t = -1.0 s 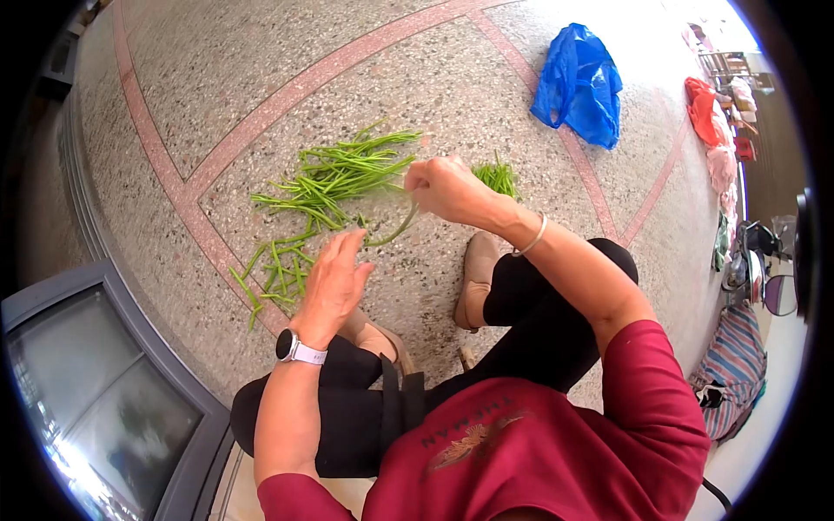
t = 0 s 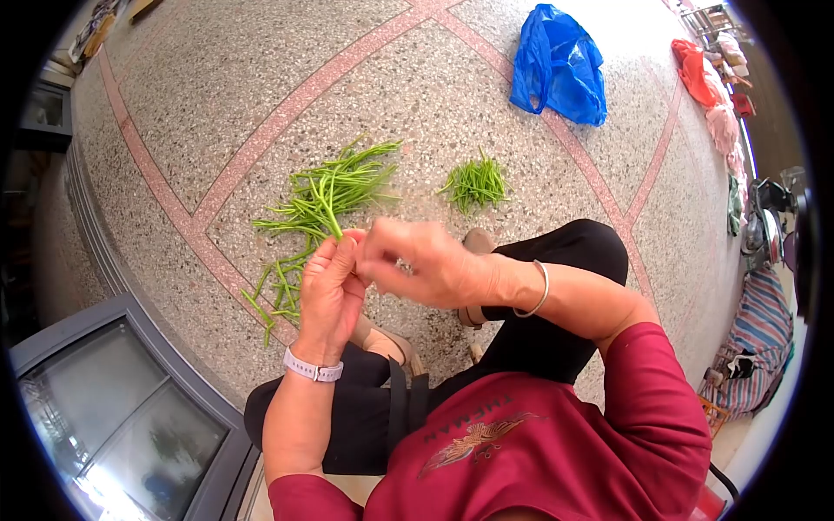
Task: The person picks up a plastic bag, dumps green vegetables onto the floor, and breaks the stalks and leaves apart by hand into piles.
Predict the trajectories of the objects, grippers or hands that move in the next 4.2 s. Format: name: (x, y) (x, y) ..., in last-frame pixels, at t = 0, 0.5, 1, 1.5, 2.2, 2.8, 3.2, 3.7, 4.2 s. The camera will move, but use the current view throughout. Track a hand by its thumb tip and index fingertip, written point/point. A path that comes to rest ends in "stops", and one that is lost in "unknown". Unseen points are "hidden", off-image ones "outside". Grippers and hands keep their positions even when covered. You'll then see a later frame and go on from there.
green vegetable stalk: (334, 224) (386, 231) (403, 213) (430, 193) hidden hidden hidden hidden hidden
green vegetable stalk: hidden hidden hidden hidden hidden (311, 184) (336, 225) (327, 225) (282, 231)
left hand: (343, 238)/(359, 231) (377, 251)/(394, 248) (388, 260)/(402, 266) (373, 294)/(375, 288) (311, 290)/(300, 267) (307, 284)/(297, 261) (357, 266)/(347, 241) (366, 258)/(371, 248) (300, 242)/(310, 232)
right hand: (374, 287)/(381, 279) (380, 240)/(374, 233) (393, 225)/(383, 242) (435, 214)/(434, 215) (365, 221)/(369, 220) (317, 180)/(318, 178) (336, 204)/(340, 209) (359, 248)/(363, 243) (380, 349)/(377, 341)

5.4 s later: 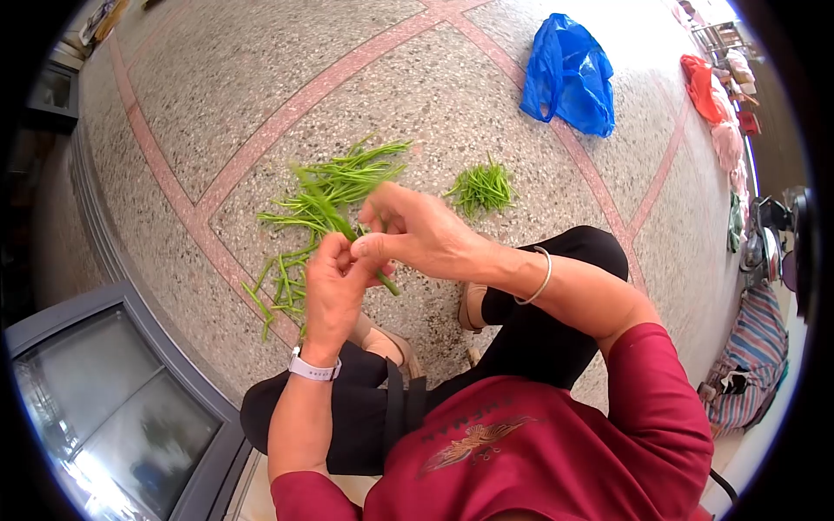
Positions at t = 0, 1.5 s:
green vegetable stalk: (341, 225) (323, 229)
left hand: (377, 248)/(372, 248) (325, 238)/(340, 235)
right hand: (365, 246)/(376, 231) (389, 355)/(388, 349)

